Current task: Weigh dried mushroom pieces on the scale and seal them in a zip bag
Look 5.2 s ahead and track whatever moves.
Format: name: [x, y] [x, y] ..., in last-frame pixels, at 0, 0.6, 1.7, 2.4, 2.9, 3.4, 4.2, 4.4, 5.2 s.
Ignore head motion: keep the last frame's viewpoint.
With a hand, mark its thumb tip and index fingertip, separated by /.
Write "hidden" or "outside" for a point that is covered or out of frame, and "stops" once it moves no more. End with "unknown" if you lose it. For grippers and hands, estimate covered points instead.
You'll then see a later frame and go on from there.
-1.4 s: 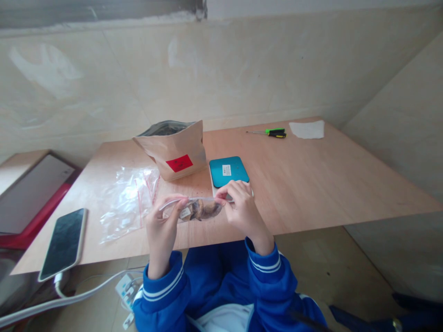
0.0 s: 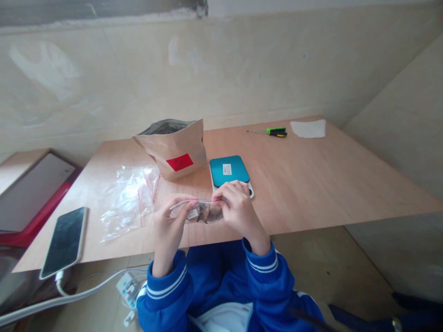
clear zip bag of dried mushrooms: [204, 212] [206, 213] [213, 215] [213, 214] [213, 216] [207, 215] [202, 214] [201, 214] [198, 203]
left hand: [194, 201]/[195, 202] [201, 200]/[201, 201] [197, 200]/[198, 204] [197, 200]/[199, 203] [202, 203]/[207, 205] [191, 201]/[196, 201] [174, 199]/[176, 207] [174, 198]/[177, 207] [160, 193]/[160, 203]
right hand: [217, 195]/[215, 204] [210, 203]/[213, 205] [217, 205]/[217, 206] [213, 207]/[215, 207] [213, 200]/[212, 210] [201, 210]/[203, 206] [212, 201]/[212, 207] [213, 200]/[212, 208] [220, 201]/[217, 191]

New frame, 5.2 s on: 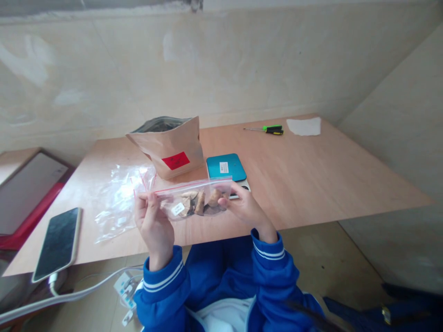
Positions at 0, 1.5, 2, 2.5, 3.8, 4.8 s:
clear zip bag of dried mushrooms: [192, 201] [277, 175] stops
brown paper pouch with red label: [170, 148] [176, 168] [177, 171] stops
left hand: [155, 192]/[156, 202] [151, 180]/[153, 176] [161, 192]/[166, 185] [163, 191]/[167, 186] [161, 190]/[163, 184] [164, 191]/[168, 185]
right hand: [217, 199]/[214, 189] [209, 167]/[187, 168] [197, 178]/[184, 182] [195, 179]/[188, 186] [203, 167]/[191, 179] unknown

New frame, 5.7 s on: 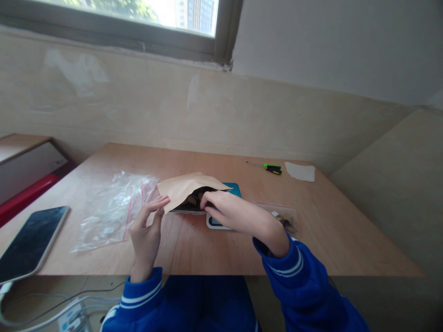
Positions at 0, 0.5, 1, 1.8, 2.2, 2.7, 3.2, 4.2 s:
handful of dried mushroom slices: hidden hidden [198, 199] [222, 198] stops
left hand: [163, 207]/[167, 202] [166, 208]/[172, 203] [160, 207]/[164, 202] [150, 204]/[149, 202] [153, 208]/[154, 205] [158, 213]/[165, 209] [156, 213]/[163, 209] [151, 208]/[154, 204]
right hand: [208, 205]/[202, 210] [198, 198]/[193, 190] [214, 196]/[199, 192] [223, 200]/[220, 199] [232, 187]/[219, 191] [180, 209]/[166, 205] [193, 204]/[170, 206] [236, 182]/[233, 174]

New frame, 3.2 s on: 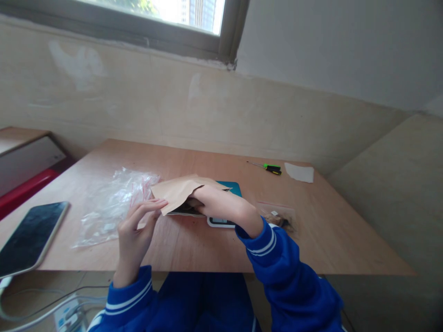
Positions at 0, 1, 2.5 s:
left hand: [159, 210]/[165, 207] [154, 205]/[156, 201] [154, 206]/[155, 202]
right hand: [195, 202]/[173, 203] [237, 181]/[234, 173] [215, 185]/[212, 184]

